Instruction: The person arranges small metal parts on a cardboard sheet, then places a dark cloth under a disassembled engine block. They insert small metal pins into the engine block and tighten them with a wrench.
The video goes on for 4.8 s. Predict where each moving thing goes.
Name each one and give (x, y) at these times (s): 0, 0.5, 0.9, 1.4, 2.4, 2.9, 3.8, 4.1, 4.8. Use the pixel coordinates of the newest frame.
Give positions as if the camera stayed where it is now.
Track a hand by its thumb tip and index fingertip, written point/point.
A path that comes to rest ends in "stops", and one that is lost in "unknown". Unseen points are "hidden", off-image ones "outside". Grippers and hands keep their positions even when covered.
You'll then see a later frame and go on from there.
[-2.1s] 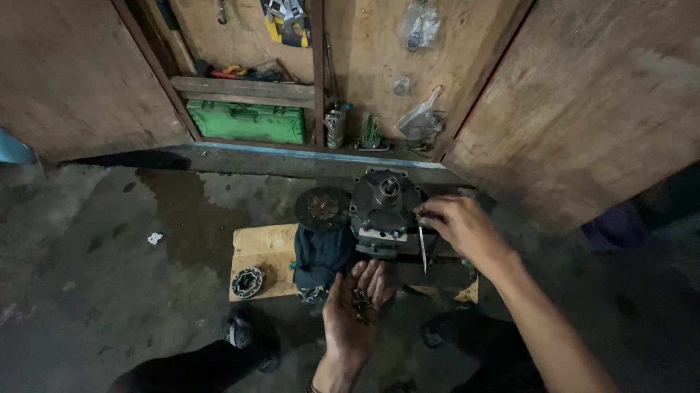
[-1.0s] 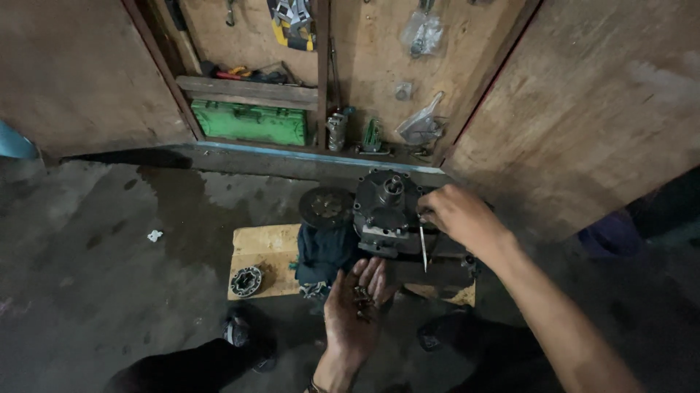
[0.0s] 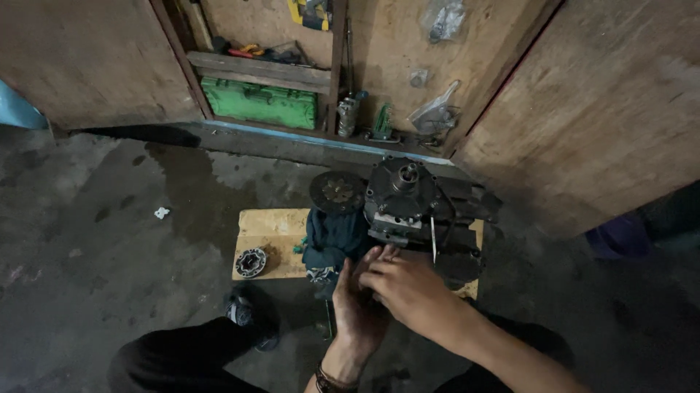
small metal bolt: hidden (398, 232) (441, 163) (436, 176) (441, 176) (440, 176) hidden hidden hidden
right hand: (379, 294)/(367, 286) (407, 238)/(399, 229) (446, 169)/(450, 158) (443, 181)/(444, 169) (450, 183)/(448, 172) (445, 181)/(452, 168) (392, 283)/(380, 270) (386, 295)/(376, 282) (422, 237)/(411, 229)

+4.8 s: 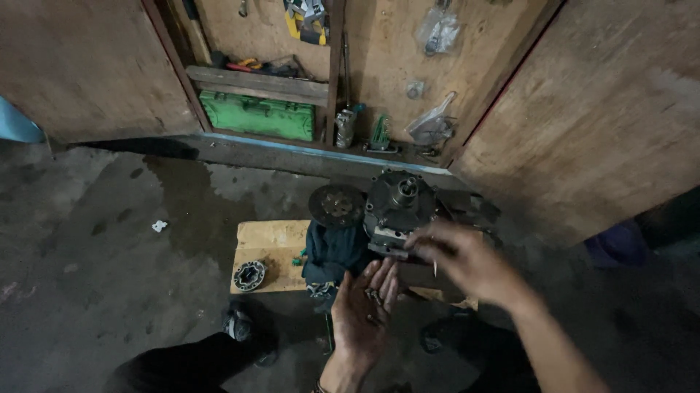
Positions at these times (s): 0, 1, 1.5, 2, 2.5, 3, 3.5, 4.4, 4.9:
small metal bolt: (408, 245) (419, 174) (421, 174) (422, 176) (422, 176) (422, 176) hidden hidden hidden
small metal bolt: hidden hidden hidden hidden hidden hidden (411, 151) (398, 173) (398, 171)
right hand: (420, 251)/(410, 243) (434, 178)/(428, 165) (436, 174)/(434, 164) (446, 152)/(456, 158) (386, 306)/(377, 288) (384, 310)/(375, 292) (414, 161)/(411, 146) (405, 180)/(399, 169) (402, 173)/(403, 161)

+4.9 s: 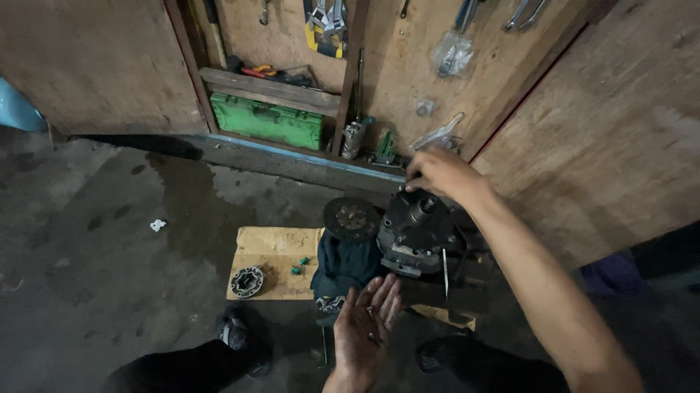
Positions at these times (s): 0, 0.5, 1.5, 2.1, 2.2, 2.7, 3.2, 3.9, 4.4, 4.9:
small metal bolt: hidden hidden hidden (391, 215) (396, 189) (397, 186) (399, 184) (396, 186) (393, 184) (393, 192)
left hand: (348, 291)/(379, 280) (348, 292)/(377, 280) (343, 283)/(379, 271) (342, 286)/(377, 274) (341, 286)/(377, 275) (339, 289)/(375, 275) (340, 290)/(375, 277) (343, 290)/(378, 278) (340, 289)/(375, 276) (333, 276)/(372, 259)
right hand: (411, 188)/(412, 176) (415, 185)/(415, 173) (383, 314)/(374, 305) (399, 226)/(392, 210) (403, 200)/(401, 178) (406, 194)/(402, 184) (409, 198)/(391, 168) (405, 189)/(402, 177) (397, 185)/(405, 169) (385, 305)/(377, 284)

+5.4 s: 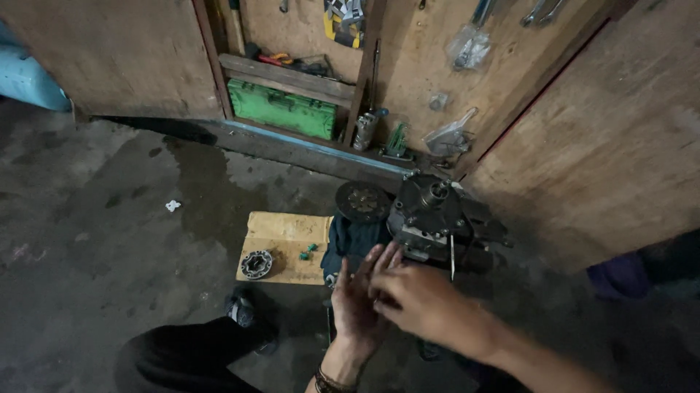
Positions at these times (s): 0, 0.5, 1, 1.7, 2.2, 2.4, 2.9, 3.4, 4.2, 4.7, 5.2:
left hand: (343, 261)/(381, 245) (344, 267)/(374, 255) (342, 269)/(375, 257) (346, 268)/(377, 257) (338, 272)/(372, 258) (335, 271)/(368, 259) (334, 275)/(366, 264) (330, 274)/(359, 262) (321, 273)/(333, 281) (328, 268)/(329, 263) (352, 283)/(353, 278)
right hand: (381, 308)/(376, 300) (418, 204)/(409, 195) (424, 200)/(416, 191) (414, 202)/(412, 198) (412, 200)/(421, 201) (417, 200)/(422, 199) (406, 198)/(418, 193) (421, 185)/(434, 183) (492, 310)/(489, 304) (491, 300)/(494, 283) (465, 233)/(482, 217)

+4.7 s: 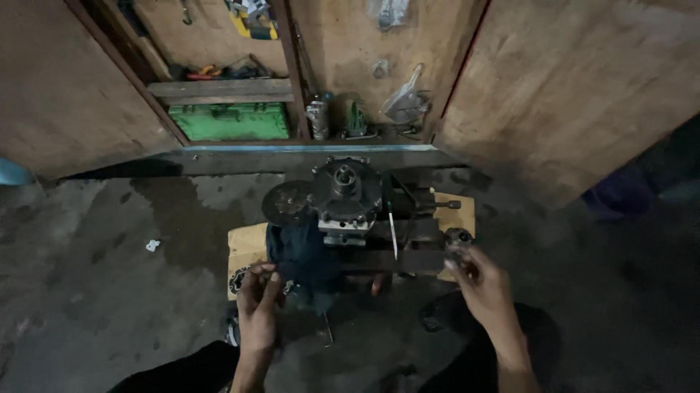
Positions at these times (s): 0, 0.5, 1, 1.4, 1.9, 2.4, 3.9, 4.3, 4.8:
Y-shaped socket wrench: (418, 207) (418, 207) (414, 203) (423, 207) (446, 195) (384, 159) (351, 175) (359, 169) (353, 170)
left hand: (274, 277)/(276, 271) (300, 286)/(302, 280) (319, 279)/(319, 265) (350, 226)/(348, 207) (359, 218)/(357, 208) (361, 216)/(358, 213) (366, 214)/(360, 212) (366, 214)/(363, 207) (365, 207)/(358, 199)
right hand: (449, 266)/(450, 248) (421, 201)/(435, 180) (415, 204)/(429, 191) (421, 200)/(438, 220) (447, 196)/(458, 212) (391, 175)/(388, 158) (381, 179)/(375, 177) (375, 177)/(375, 158) (364, 183)/(384, 199)

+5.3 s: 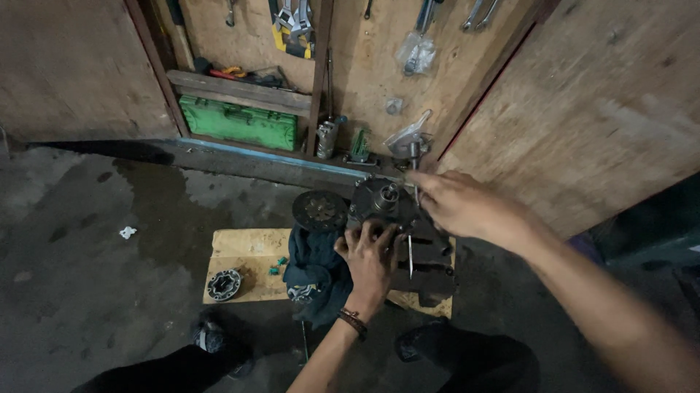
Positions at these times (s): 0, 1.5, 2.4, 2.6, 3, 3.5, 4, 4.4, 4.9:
right hand: (423, 201)/(408, 167) (429, 211)/(404, 196) (432, 212)/(405, 194) (414, 207)/(426, 212) (434, 193)/(410, 163) (409, 206)/(438, 214) (416, 202)/(420, 204) (417, 211)/(436, 206) (415, 209)/(429, 206)

